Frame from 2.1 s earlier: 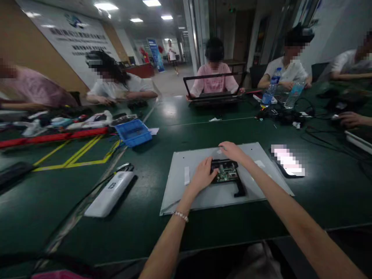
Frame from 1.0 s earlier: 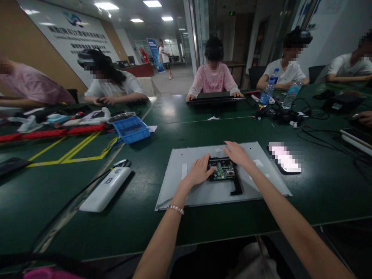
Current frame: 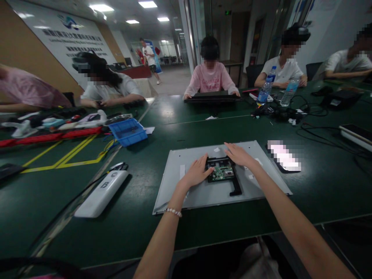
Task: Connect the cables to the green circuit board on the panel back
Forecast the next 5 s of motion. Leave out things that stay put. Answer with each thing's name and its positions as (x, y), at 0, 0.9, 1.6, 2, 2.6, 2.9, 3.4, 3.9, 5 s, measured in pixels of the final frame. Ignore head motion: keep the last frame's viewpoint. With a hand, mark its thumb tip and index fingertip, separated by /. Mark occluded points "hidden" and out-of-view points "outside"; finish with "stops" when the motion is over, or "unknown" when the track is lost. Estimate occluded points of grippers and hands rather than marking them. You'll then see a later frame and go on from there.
short white tape piece: (257, 161) (257, 161) (257, 161) (257, 161) (257, 161) (257, 161) (257, 161) (245, 164) (236, 170)
small white tape square: (217, 150) (218, 151) (226, 158) hidden hidden hidden (220, 157) stops
left hand: (213, 168)/(209, 155) (213, 169)/(209, 156) (213, 169)/(209, 156) (213, 169)/(208, 156) (213, 169)/(209, 156) (213, 169)/(209, 156) (213, 168)/(208, 155) (213, 169)/(209, 155) (227, 171)/(233, 163)
right hand: (225, 151)/(225, 143) (217, 151)/(217, 152) (222, 159)/(217, 159) (220, 159)/(218, 160) (223, 159)/(219, 159) (222, 158)/(219, 159) (238, 154)/(233, 151) (247, 163)/(241, 159) (241, 170)/(238, 168)

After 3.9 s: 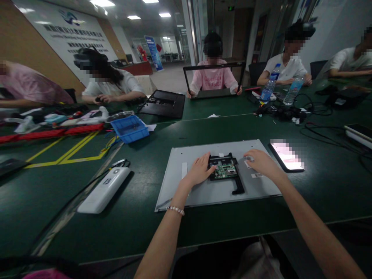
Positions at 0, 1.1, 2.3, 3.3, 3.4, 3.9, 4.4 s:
long white tape strip: (184, 169) (184, 169) (184, 169) (184, 169) (185, 172) (193, 170) (194, 178)
short white tape piece: (248, 163) (239, 167) (240, 171) stops
left hand: (215, 166)/(211, 153) (229, 169)/(236, 161) (237, 179)/(239, 173) (186, 161)/(189, 153) (185, 166)/(187, 158) (183, 164)/(186, 161) (189, 169)/(190, 170)
right hand: (249, 161)/(243, 157) (243, 168)/(240, 167) (277, 157)/(292, 138) (243, 162)/(238, 149) (242, 165)/(236, 152) (239, 166)/(233, 155) (233, 168)/(224, 157)

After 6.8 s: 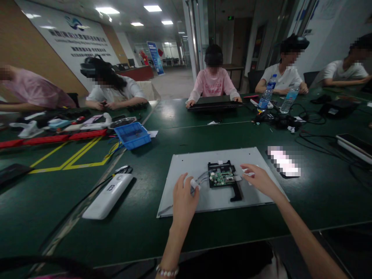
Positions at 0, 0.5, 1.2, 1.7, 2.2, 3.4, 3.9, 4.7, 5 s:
long white tape strip: (194, 184) (194, 184) (194, 184) (197, 182) (192, 179) hidden (189, 173) stops
short white tape piece: (238, 177) (237, 176) (239, 175) (246, 170) (246, 170) (243, 170) (245, 170) (247, 167) (244, 165)
small white tape square: (220, 162) (220, 162) (220, 162) (220, 162) (220, 162) (220, 162) (222, 157) (215, 154) (216, 155)
left hand: (195, 187)/(194, 179) (221, 162)/(222, 161) (222, 159)/(222, 161) (197, 175)/(193, 169) (187, 171)/(191, 166) (198, 171)/(202, 165) (221, 158)/(224, 155) (213, 154)/(215, 150) (218, 183)/(212, 156)
right hand: (245, 175)/(241, 167) (240, 177)/(236, 174) (242, 174)/(240, 174) (252, 171)/(249, 168) (253, 171)/(250, 167) (248, 174)/(245, 168) (249, 174)/(244, 169) (251, 169)/(248, 165) (237, 160)/(233, 156)

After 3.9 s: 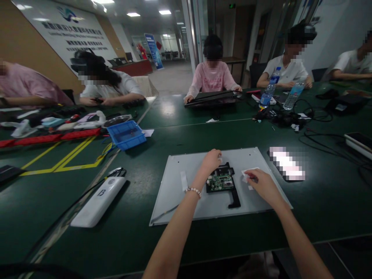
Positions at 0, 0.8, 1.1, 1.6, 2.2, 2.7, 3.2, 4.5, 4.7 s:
small white tape square: (220, 159) (213, 158) (209, 159) stops
left hand: (219, 160)/(222, 157) (210, 156)/(212, 153) (215, 190)/(209, 160) (211, 198)/(206, 165) (210, 192)/(203, 161) (185, 169)/(177, 160) (185, 168)/(177, 160) (209, 171)/(206, 162) (209, 171)/(206, 161)
right hand: (249, 179)/(244, 174) (252, 174)/(248, 169) (236, 164)/(232, 159) (232, 165)/(231, 156) (232, 163)/(231, 155) (260, 156)/(263, 143) (273, 158)/(280, 143) (213, 163)/(214, 165) (213, 163)/(213, 166)

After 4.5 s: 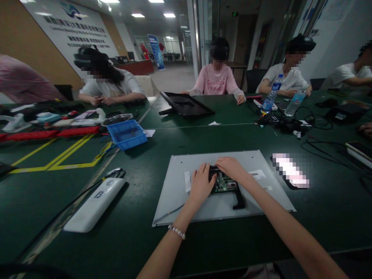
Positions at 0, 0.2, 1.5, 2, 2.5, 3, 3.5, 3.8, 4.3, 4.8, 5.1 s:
long white tape strip: (188, 181) (188, 181) (188, 181) (188, 181) (188, 181) (188, 181) (189, 179) (190, 181) (196, 192) (196, 192) (195, 187)
short white tape piece: (253, 174) (253, 174) (250, 173) (241, 180) (240, 179) (242, 180) (242, 184) stops
left hand: (214, 175)/(210, 165) (214, 175)/(210, 165) (223, 180)/(219, 164) (237, 188)/(239, 176) (236, 189)/(241, 184) (233, 184)/(238, 174) (188, 176)/(191, 168) (187, 172)/(189, 172) (192, 181)/(194, 181) (193, 190)/(197, 187) (197, 198)/(199, 188)
right hand: (218, 166)/(218, 169) (219, 167)/(218, 169) (251, 177)/(250, 176) (243, 182)/(242, 181) (243, 181)/(239, 180) (245, 178)/(242, 177) (246, 178)/(242, 177) (247, 176)/(242, 175) (216, 202)/(205, 190) (204, 218)/(199, 208) (203, 228)/(199, 207)

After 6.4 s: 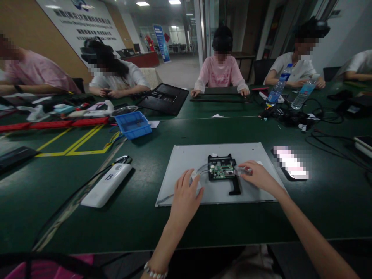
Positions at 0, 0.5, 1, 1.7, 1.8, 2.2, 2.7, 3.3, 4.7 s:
long white tape strip: (196, 181) (195, 177) (193, 173) (184, 168) stops
short white tape piece: (240, 172) (239, 172) (248, 166) stops
left hand: (200, 187)/(201, 177) (191, 174)/(186, 162) (189, 165)/(192, 163) (211, 153)/(211, 150) (215, 154)/(214, 150) (213, 152)/(215, 150) (213, 150)/(214, 148) (214, 164)/(216, 155) (216, 170)/(214, 156)
right hand: (243, 174)/(238, 168) (240, 175)/(237, 172) (251, 166)/(249, 165) (252, 166)/(249, 164) (252, 166)/(249, 164) (253, 165)/(249, 163) (254, 165)/(250, 162) (251, 168)/(247, 162) (254, 168)/(250, 163)

